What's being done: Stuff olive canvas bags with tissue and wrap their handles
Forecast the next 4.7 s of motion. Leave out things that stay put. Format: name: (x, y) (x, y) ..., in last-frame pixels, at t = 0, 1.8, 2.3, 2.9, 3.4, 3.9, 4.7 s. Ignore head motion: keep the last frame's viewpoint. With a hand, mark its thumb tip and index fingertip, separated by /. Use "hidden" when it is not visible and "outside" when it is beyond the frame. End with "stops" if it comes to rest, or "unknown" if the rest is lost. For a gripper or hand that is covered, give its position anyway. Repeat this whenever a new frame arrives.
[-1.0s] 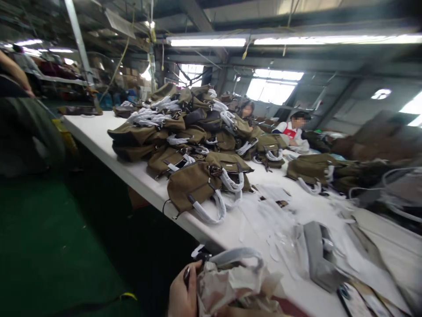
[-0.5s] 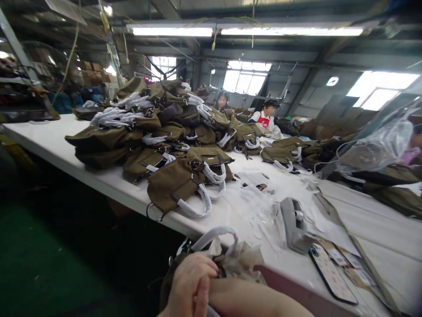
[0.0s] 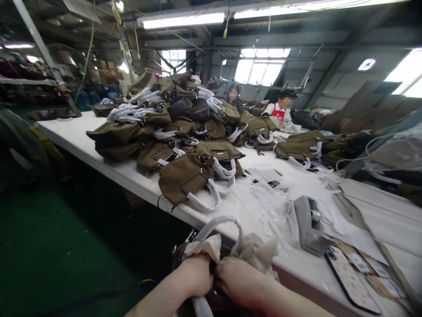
olive canvas bag with white-wrapped handles: (214, 286) (203, 272) (203, 283) (252, 251) (275, 229) (261, 219) (283, 235)
crumpled beige tissue wad: (234, 253) hidden hidden (260, 206) (282, 198) (284, 195) (322, 210)
rolled black shoulder strap: hidden hidden hidden hidden (216, 204) (232, 206) (262, 209)
right hand: (216, 280)/(214, 281) (221, 248)/(216, 254) (237, 244)/(232, 252) (321, 202)/(305, 198) (324, 194)/(307, 196) (269, 216)/(262, 220) (285, 218)/(268, 218)

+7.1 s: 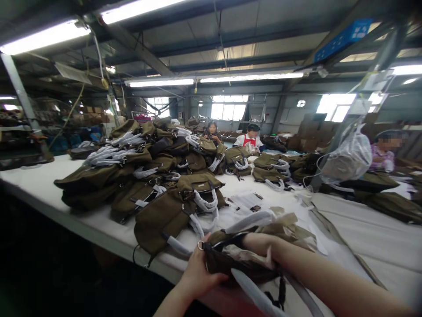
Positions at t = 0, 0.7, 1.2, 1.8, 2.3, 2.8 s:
olive canvas bag with white-wrapped handles: (243, 267) (240, 261) (241, 254) (239, 256) (242, 264) (245, 262)
crumpled beige tissue wad: hidden (282, 229) (282, 229) (282, 229) (248, 231) (240, 244)
left hand: (221, 277)/(210, 237) (221, 252)/(213, 226) (219, 231)/(223, 237) (216, 218)/(214, 218) (235, 259)/(238, 222) (231, 257)/(231, 223)

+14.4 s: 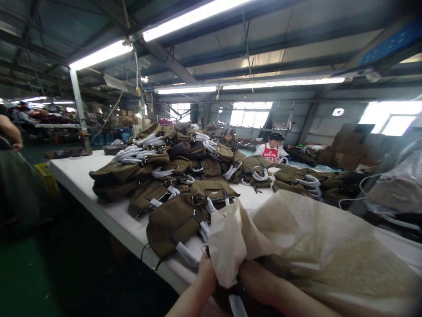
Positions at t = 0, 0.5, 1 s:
olive canvas bag with white-wrapped handles: (244, 288) (249, 291) (260, 302)
large beige tissue sheet: (297, 247) (311, 254) (329, 264)

